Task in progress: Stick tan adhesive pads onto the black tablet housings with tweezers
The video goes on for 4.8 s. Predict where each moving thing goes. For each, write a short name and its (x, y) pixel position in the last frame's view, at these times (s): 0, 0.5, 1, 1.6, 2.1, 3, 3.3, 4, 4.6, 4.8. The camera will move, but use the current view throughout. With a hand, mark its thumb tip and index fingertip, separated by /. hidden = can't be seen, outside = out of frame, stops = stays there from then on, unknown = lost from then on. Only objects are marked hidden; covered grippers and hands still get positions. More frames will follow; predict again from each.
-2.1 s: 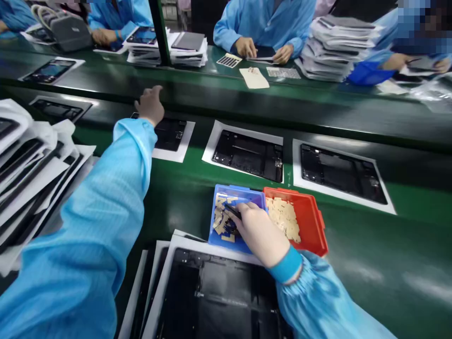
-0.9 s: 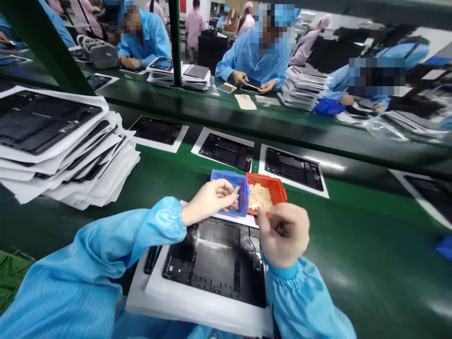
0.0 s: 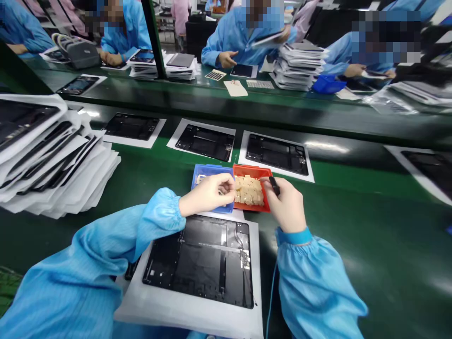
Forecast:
black tweezers: (274, 186) (275, 199) (300, 209) (265, 249) (255, 248) (234, 246) (218, 216) (202, 206) stops
small black flex strip with tan adhesive pad: (235, 189) (247, 194) hidden hidden (190, 231) (194, 227) (185, 207) (181, 210) stops
left hand: (236, 195)/(233, 194) (247, 193)/(248, 193) (245, 174)/(244, 179) (235, 265)/(221, 265) (181, 220)/(173, 232) (164, 199)/(164, 207) (179, 214)/(181, 207) (167, 211)/(168, 213) stops
right hand: (265, 184)/(259, 182) (250, 198)/(249, 197) (272, 201)/(274, 195) (230, 252)/(241, 205) unknown

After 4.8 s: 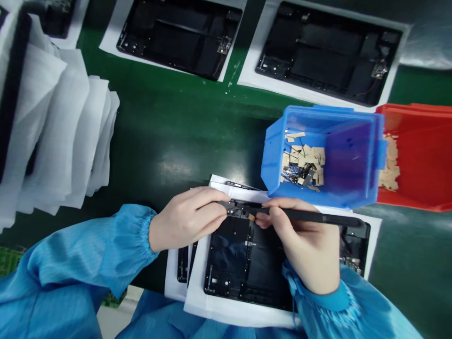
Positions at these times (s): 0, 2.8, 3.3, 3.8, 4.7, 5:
black tweezers: (309, 216) (310, 243) (303, 235) (326, 234) (307, 224) (307, 225)
small black flex strip with tan adhesive pad: (250, 214) (240, 225) (243, 226) (260, 219) (247, 215) (247, 215)
left hand: (222, 213)/(225, 215) (222, 214)/(218, 226) (225, 215)/(224, 225) (228, 218)/(234, 212) (221, 212)/(223, 212) (220, 212)/(224, 212)
right hand: (269, 204)/(265, 207) (278, 231)/(266, 217) (273, 227)/(260, 216) (292, 219)/(280, 211) (264, 208)/(261, 220) (264, 207)/(263, 220)

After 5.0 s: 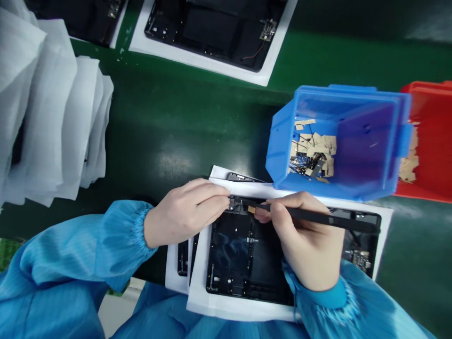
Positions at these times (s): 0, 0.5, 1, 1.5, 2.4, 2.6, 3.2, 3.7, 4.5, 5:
black tweezers: (318, 218) (316, 216) (314, 217) (325, 219) (236, 237) (258, 227) (270, 235) (259, 202) (444, 259) outside
black tablet housing with white foam sheet: (284, 256) (284, 256) (284, 256) (284, 256) (284, 256) (284, 256) (284, 256) (284, 256) (284, 256) (288, 270)
left hand: (223, 204)/(226, 204) (224, 204)/(226, 205) (228, 214)/(237, 199) (223, 210)/(238, 201) (212, 213)/(223, 193) (225, 231)/(235, 204) (225, 211)/(237, 199) (226, 211)/(235, 207) (222, 212)/(247, 209) (275, 207)/(297, 189)
right hand: (270, 199)/(268, 213) (269, 198)/(267, 212) (263, 203)/(265, 209) (276, 200)/(275, 211) (243, 229)/(251, 230) (260, 219)/(258, 221) (269, 231)/(262, 226) (269, 202)/(260, 197) (418, 245)/(401, 230) (446, 248)/(425, 244)

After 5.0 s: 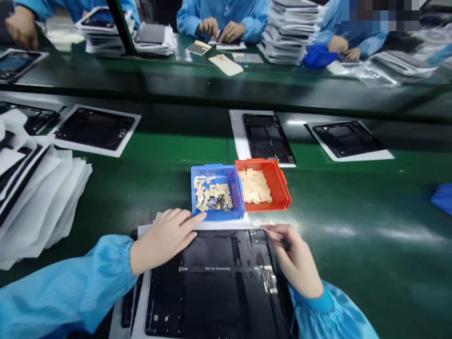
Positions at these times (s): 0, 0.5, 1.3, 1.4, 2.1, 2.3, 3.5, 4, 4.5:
black tweezers: (284, 243) (374, 224) (204, 199) (204, 198) (204, 174) (202, 173) (291, 169) (292, 185) (293, 189)
black tablet housing with white foam sheet: (215, 282) (171, 173) (136, 127) stops
small black flex strip with tan adhesive pad: hidden hidden hidden hidden hidden hidden (227, 182) (257, 190) (263, 183)
left hand: (194, 229)/(204, 213) (119, 135)/(136, 133) (170, 100)/(174, 93) (179, 113)/(186, 111) (181, 185)/(188, 178) (176, 180)/(184, 175) (225, 177)/(221, 187) (255, 183)/(248, 194) (259, 184)/(264, 183)
right hand: (271, 230)/(268, 232) (320, 208)/(309, 206) (205, 204)/(206, 198) (208, 202)/(207, 199) (201, 184)/(207, 182) (196, 180)/(201, 178) (263, 168)/(264, 172) (263, 190)/(260, 194) (267, 187)/(262, 189)

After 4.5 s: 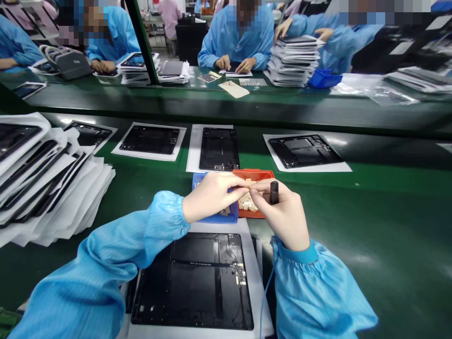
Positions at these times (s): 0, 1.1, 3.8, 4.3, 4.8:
black tweezers: (274, 192) (343, 337) hidden hidden (230, 331)
black tablet housing with white foam sheet: (220, 149) (220, 149) (156, 126) (191, 290) (197, 288)
small black flex strip with tan adhesive pad: (250, 187) (217, 250) hidden hidden (201, 309)
left hand: (246, 188)/(251, 188) (204, 236)/(199, 250) (113, 126)/(141, 135) outside/(189, 323) outside
right hand: (253, 190)/(249, 192) outside/(295, 281) unknown

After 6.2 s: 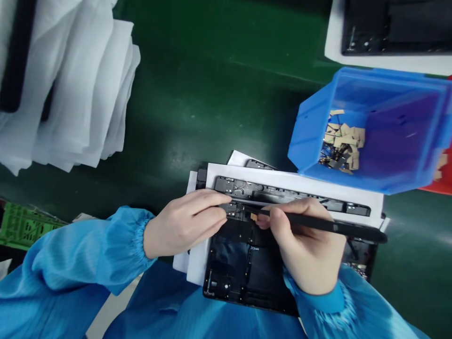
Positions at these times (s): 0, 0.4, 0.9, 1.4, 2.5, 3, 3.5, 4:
black tweezers: (321, 224) (319, 223) (318, 226) (315, 227) (325, 228) (246, 250) (240, 250) outside
left hand: (224, 215)/(225, 217) (221, 217)/(225, 219) (225, 216)/(234, 209) (223, 214)/(237, 204) (223, 213)/(241, 206) (216, 217)/(238, 206) (220, 229)/(238, 205) (247, 229)/(258, 215)
right hand: (269, 206)/(270, 215) (267, 205)/(269, 213) (265, 207)/(268, 213) (263, 208)/(267, 214) (274, 209)/(276, 217) (252, 240)/(258, 241) (255, 221)/(250, 227) (425, 237)/(410, 224)

